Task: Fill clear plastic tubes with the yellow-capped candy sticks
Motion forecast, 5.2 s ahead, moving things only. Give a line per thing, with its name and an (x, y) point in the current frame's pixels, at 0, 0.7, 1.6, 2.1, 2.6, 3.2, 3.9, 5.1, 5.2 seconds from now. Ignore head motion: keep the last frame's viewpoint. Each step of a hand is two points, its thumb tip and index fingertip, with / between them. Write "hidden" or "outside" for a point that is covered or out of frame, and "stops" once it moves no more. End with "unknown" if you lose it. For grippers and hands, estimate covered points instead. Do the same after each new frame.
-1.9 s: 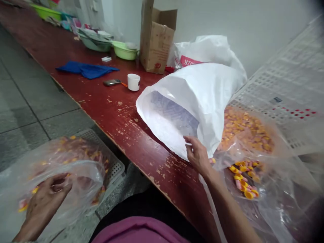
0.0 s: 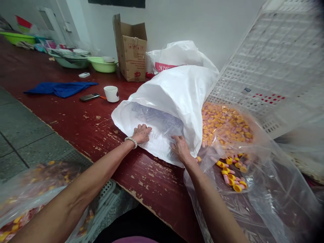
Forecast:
bunch of clear plastic tubes: hidden (144, 134) (142, 143) (145, 145) (155, 144) (162, 150) (165, 159) (155, 161) (160, 165)
left hand: (145, 136)/(151, 132) (143, 127)/(138, 127) (147, 139)/(145, 133) (154, 150)/(151, 143) (161, 151)/(159, 145) (167, 159)/(167, 148) (167, 169)/(170, 150) (165, 170)/(160, 153) (169, 175)/(164, 157)
right hand: (174, 144)/(171, 137) (168, 138)/(168, 133) (141, 151)/(143, 137) (183, 150)/(173, 139) (176, 151)/(166, 145) (169, 149)/(173, 139) (170, 164)/(169, 146) (236, 176)/(231, 168) (224, 175)/(222, 168)

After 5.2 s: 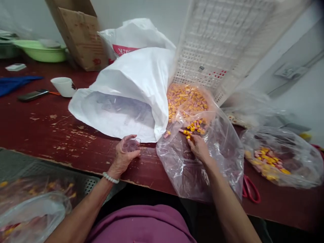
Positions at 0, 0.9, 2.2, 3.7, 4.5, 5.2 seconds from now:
bunch of clear plastic tubes: (131, 145) (151, 158) (154, 157) (156, 158) (160, 160) (158, 156)
yellow-capped candy stick: hidden (161, 151) (161, 154) (163, 157) hidden hidden
left hand: (141, 151)/(135, 137) (158, 166)/(158, 149) (163, 166)/(159, 150) (164, 168)/(159, 152) (167, 173)/(165, 157) (164, 166)/(159, 151)
right hand: (188, 140)/(187, 136) (159, 154)/(160, 150) (192, 146)/(189, 142) (181, 141)/(180, 139) (163, 166)/(161, 160) (183, 135)/(183, 135)

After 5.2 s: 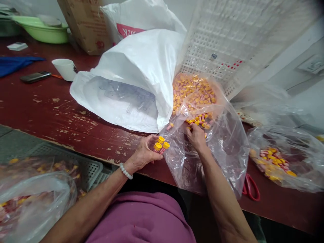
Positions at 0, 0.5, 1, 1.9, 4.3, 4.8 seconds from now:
left hand: (165, 157)/(161, 141) (168, 160)/(168, 145) (162, 156)/(161, 144) (164, 159)/(166, 148) unknown
right hand: (187, 128)/(187, 127) (164, 145)/(161, 143) (198, 131)/(202, 129) (172, 149)/(166, 141) (142, 124)/(137, 118) (146, 107)/(146, 107)

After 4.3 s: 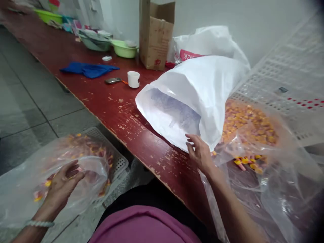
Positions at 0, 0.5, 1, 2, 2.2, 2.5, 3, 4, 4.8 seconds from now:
bunch of clear plastic tubes: hidden hidden hidden (177, 126) (174, 123) (176, 130) (169, 126) (185, 145) (195, 160)
right hand: (188, 144)/(183, 136) (188, 125)/(186, 124) (188, 127)/(190, 125) (183, 132)/(183, 126) (184, 138)/(179, 131) (181, 132)/(182, 124) (188, 129)/(186, 123) (240, 162)/(240, 159) (225, 160)/(224, 158)

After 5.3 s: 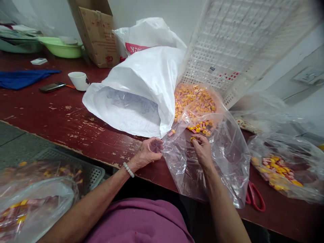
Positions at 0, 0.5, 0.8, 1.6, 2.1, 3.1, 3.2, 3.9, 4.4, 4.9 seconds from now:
bunch of clear plastic tubes: (156, 146) (161, 151) (162, 152) (148, 146) (147, 146) (146, 146) (148, 145) (159, 151) (151, 149) (154, 148)
yellow-capped candy stick: (193, 139) (168, 149) (168, 151) (154, 142) (153, 143) (152, 143) (153, 142) (164, 149) (157, 146) (161, 145)
left hand: (163, 155)/(162, 144) (164, 159)/(167, 151) (164, 160)/(168, 153) (156, 153)/(155, 144) (156, 152)/(152, 142) (155, 152)/(153, 144) (156, 153)/(154, 144) (162, 159)/(164, 150) (158, 158)/(158, 147) (163, 156)/(160, 145)
right hand: (193, 139)/(190, 136) (172, 146)/(170, 140) (175, 144)/(173, 140) (175, 124)/(172, 124) (168, 132)/(168, 130) (168, 137)/(167, 138) (172, 136)/(171, 137) (174, 139)/(171, 133) (196, 126)/(190, 125) (187, 130)/(185, 130)

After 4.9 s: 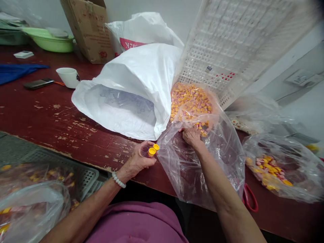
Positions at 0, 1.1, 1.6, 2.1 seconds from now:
bunch of clear plastic tubes: (149, 151) (161, 158) (163, 160) (157, 155)
left hand: (158, 159)/(155, 148) (160, 166)/(163, 160) (164, 173)/(166, 165) (161, 167)/(163, 160)
right hand: (184, 131)/(182, 131) (167, 158)/(160, 145) (176, 129)/(173, 126) (154, 154)/(152, 140)

